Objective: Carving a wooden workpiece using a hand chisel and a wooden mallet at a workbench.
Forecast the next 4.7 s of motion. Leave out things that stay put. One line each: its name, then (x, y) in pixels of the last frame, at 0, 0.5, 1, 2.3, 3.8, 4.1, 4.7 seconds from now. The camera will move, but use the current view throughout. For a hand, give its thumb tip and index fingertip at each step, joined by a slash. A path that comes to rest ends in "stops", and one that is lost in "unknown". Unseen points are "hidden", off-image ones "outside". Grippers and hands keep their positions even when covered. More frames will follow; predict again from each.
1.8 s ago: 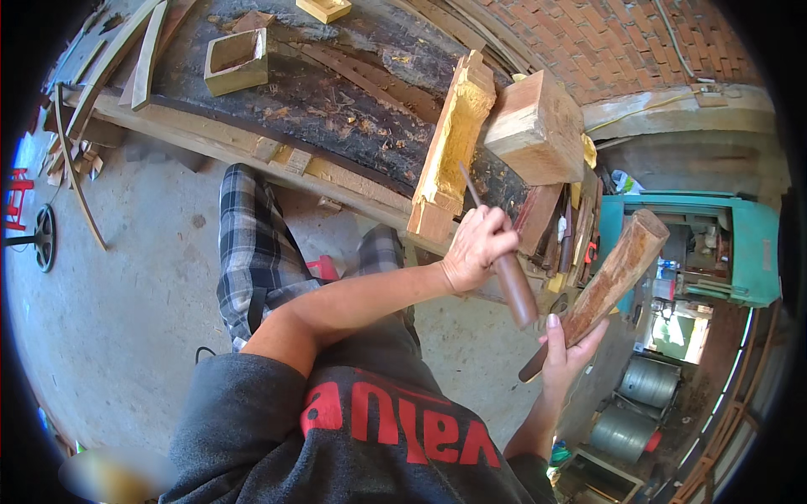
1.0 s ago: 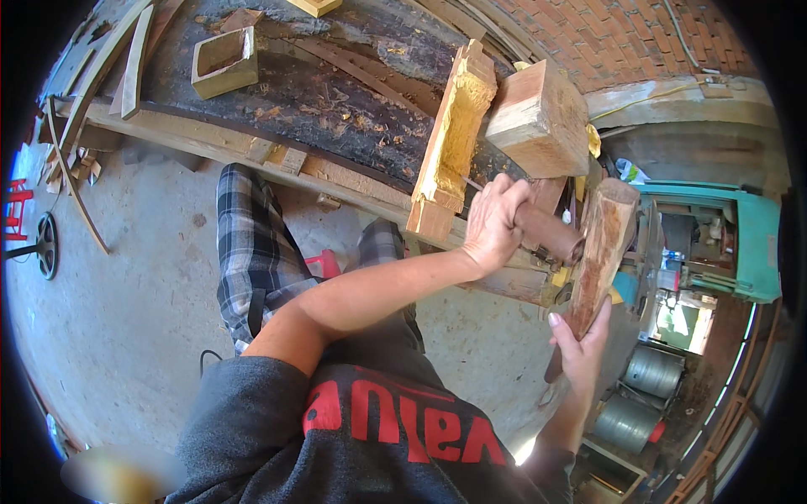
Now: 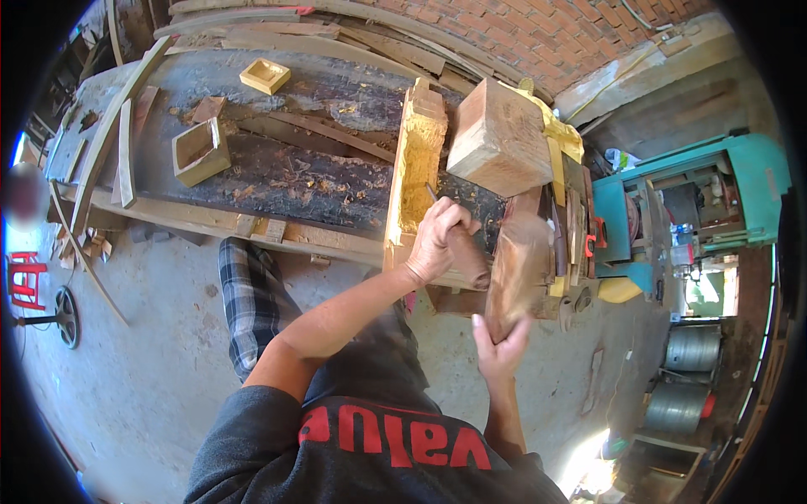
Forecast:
wood-handled chisel: (459, 241) (455, 235) (456, 237) (444, 222) (440, 215) stops
wooden club mallet: (512, 280) (515, 286) (532, 302) (507, 320) (478, 270) (471, 276) (467, 273)
left hand: (477, 230)/(463, 226) (477, 233)/(468, 223) (476, 223)/(466, 215) (457, 215)/(461, 208) (463, 209)/(457, 203) (461, 210)/(455, 204) (456, 208)/(454, 200)
right hand: (493, 328)/(524, 314) (477, 319)/(502, 310) (477, 334)/(513, 319) (455, 322)/(493, 311) (456, 309)/(476, 296) (448, 307)/(477, 292) (446, 308)/(471, 296)

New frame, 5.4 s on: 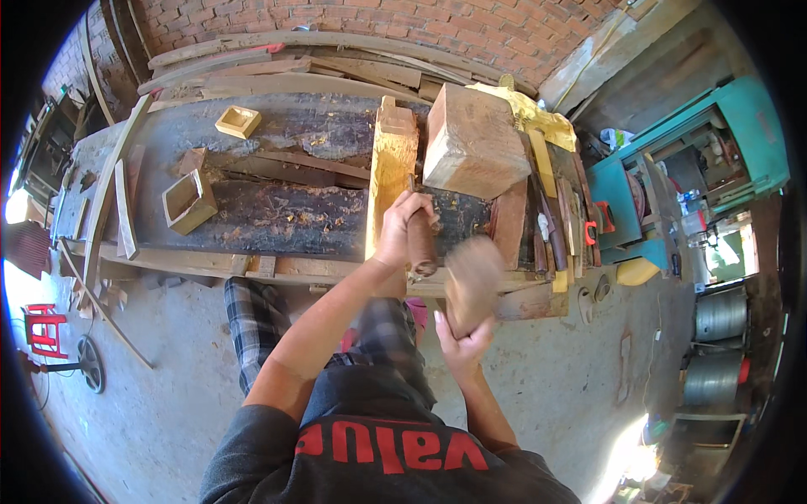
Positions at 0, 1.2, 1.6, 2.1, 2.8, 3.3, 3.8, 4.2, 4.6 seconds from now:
wood-handled chisel: (419, 232) (428, 242) (430, 244) (427, 249) (423, 241) (433, 242) (454, 223) (457, 228) (436, 238)
wooden club mallet: (470, 290) (494, 302) (514, 343) (488, 322) (468, 296) (509, 350) (541, 347) (527, 340) (474, 291)
left hand: (428, 220)/(426, 214) (449, 244)/(442, 230) (451, 245)/(442, 232) (446, 243)/(440, 232) (450, 238)/(435, 227) (450, 240)/(442, 229) (462, 226)/(457, 211) (464, 228)/(460, 215) (453, 233)/(444, 225)
right hand: (434, 316)/(465, 297) (453, 331)/(472, 319) (452, 349)/(477, 333) (447, 348)/(472, 336) (447, 340)/(468, 328) (449, 354)/(472, 336) (464, 355)/(494, 330) (460, 343)/(483, 324) (453, 332)/(474, 320)

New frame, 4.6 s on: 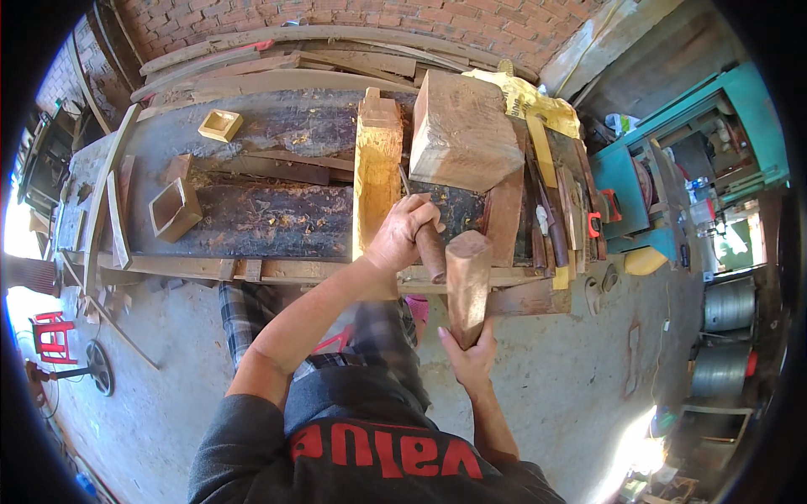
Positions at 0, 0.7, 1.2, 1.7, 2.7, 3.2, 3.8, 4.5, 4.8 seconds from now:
wood-handled chisel: (425, 236) (440, 232) (438, 236) (420, 234) (431, 229) (424, 235) (406, 248) (397, 240) (412, 222)
wooden club mallet: (468, 291) (479, 299) (545, 353) (476, 281) (489, 290) (538, 353) (437, 302) (448, 290) (573, 343)
left hand: (443, 231)/(433, 222) (454, 231)/(442, 221) (452, 234)/(440, 225) (431, 235)/(428, 218) (443, 227)/(433, 218) (438, 230)/(429, 221) (417, 245)/(416, 234) (409, 241)/(405, 228) (421, 228)/(416, 213)
right hand: (445, 335)/(468, 322) (456, 347)/(473, 334) (449, 355)/(479, 331) (450, 323)/(478, 307) (452, 339)/(475, 323) (455, 347)/(476, 325) (419, 322)/(433, 315) (430, 324)/(446, 313) (470, 342)/(493, 331)

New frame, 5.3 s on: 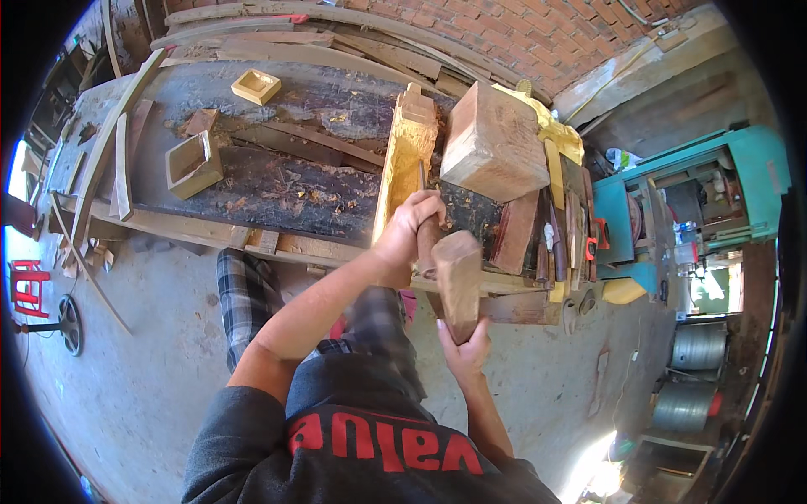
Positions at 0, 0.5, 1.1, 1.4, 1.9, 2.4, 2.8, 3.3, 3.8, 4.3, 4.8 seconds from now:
wood-handled chisel: (427, 231) (432, 240) (460, 213) (448, 233) (438, 228) (447, 245) (467, 224) (444, 221) (452, 232) (457, 224) (448, 229)
wooden club mallet: (459, 287) (500, 301) (534, 299) (520, 286) (539, 343) (515, 294) (533, 334) (500, 292) (509, 293) (516, 287) (480, 283)
left hand: (440, 235)/(442, 220) (443, 242)/(445, 226) (464, 216)/(462, 202) (451, 234)/(453, 222) (450, 227)/(447, 214) (459, 241)/(455, 230) (470, 227)/(471, 212) (452, 227)/(454, 214) (460, 232)/(460, 219) (462, 227)/(463, 212) (456, 228)/(461, 216)
right hand: (443, 328)/(468, 314) (454, 333)/(489, 316) (468, 337)/(505, 317) (466, 321)/(492, 309) (465, 334)/(500, 322) (471, 326)/(498, 311) (470, 343)/(489, 328) (456, 330)/(478, 315) (468, 336)/(490, 318) (473, 329)/(495, 311) (460, 331)/(478, 318)

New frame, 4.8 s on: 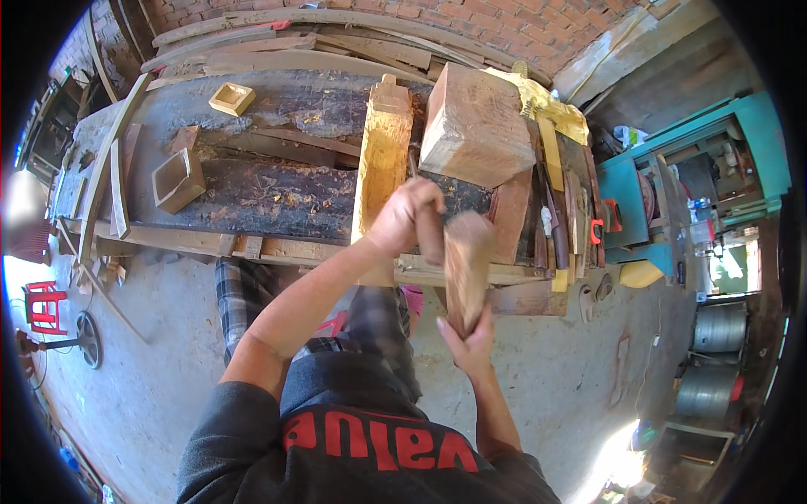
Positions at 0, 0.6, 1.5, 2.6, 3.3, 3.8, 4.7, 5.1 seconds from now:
wood-handled chisel: (426, 219) (422, 217) (407, 215) (400, 210) (419, 205) (416, 218) (416, 190) (410, 209)
wooden club mallet: (467, 275) (491, 278) (529, 347) (448, 260) (523, 290) (512, 326) (586, 332) (542, 350)
left hand: (436, 218)/(437, 205) (430, 220)/(430, 204) (423, 219)/(413, 203) (415, 203)/(407, 185) (428, 211)/(424, 194) (425, 216)/(422, 201) (433, 186)/(415, 179) (430, 201)/(414, 195)
right hand: (447, 327)/(466, 312) (459, 332)/(484, 313) (440, 341)/(467, 323) (421, 304)/(447, 294) (461, 343)/(497, 321) (442, 335)/(461, 318) (471, 357)/(497, 333) (443, 333)/(469, 309)

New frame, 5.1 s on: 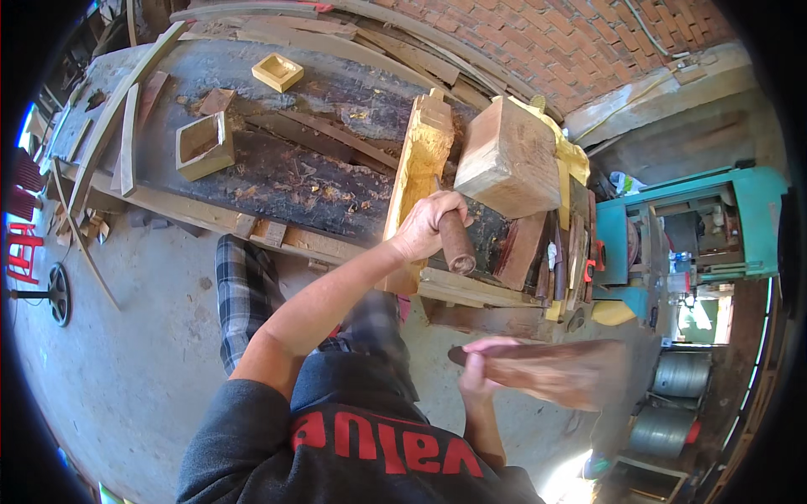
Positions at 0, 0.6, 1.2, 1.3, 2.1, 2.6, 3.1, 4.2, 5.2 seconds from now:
wood-handled chisel: (450, 228) (447, 235) (440, 235) (439, 235) (432, 229) (445, 242) (465, 241) stops
wooden club mallet: (550, 369) (541, 355) (506, 302) (509, 359) (455, 286) (499, 309) (525, 320) (531, 314) (504, 297)
left hand: (469, 224)/(459, 216) (460, 235)/(454, 225) (450, 239)/(451, 224) (450, 238)/(450, 224) (447, 231)/(452, 220) (464, 241)/(455, 228) (479, 236)/(469, 225) stops
right hand: (463, 346)/(490, 327) (460, 347)/(484, 330) (452, 335)/(477, 325) (436, 347)/(460, 333) (430, 327)/(459, 312) (458, 349)/(482, 336) (476, 352)/(509, 337) (484, 358)/(508, 339) (472, 333)/(500, 314)

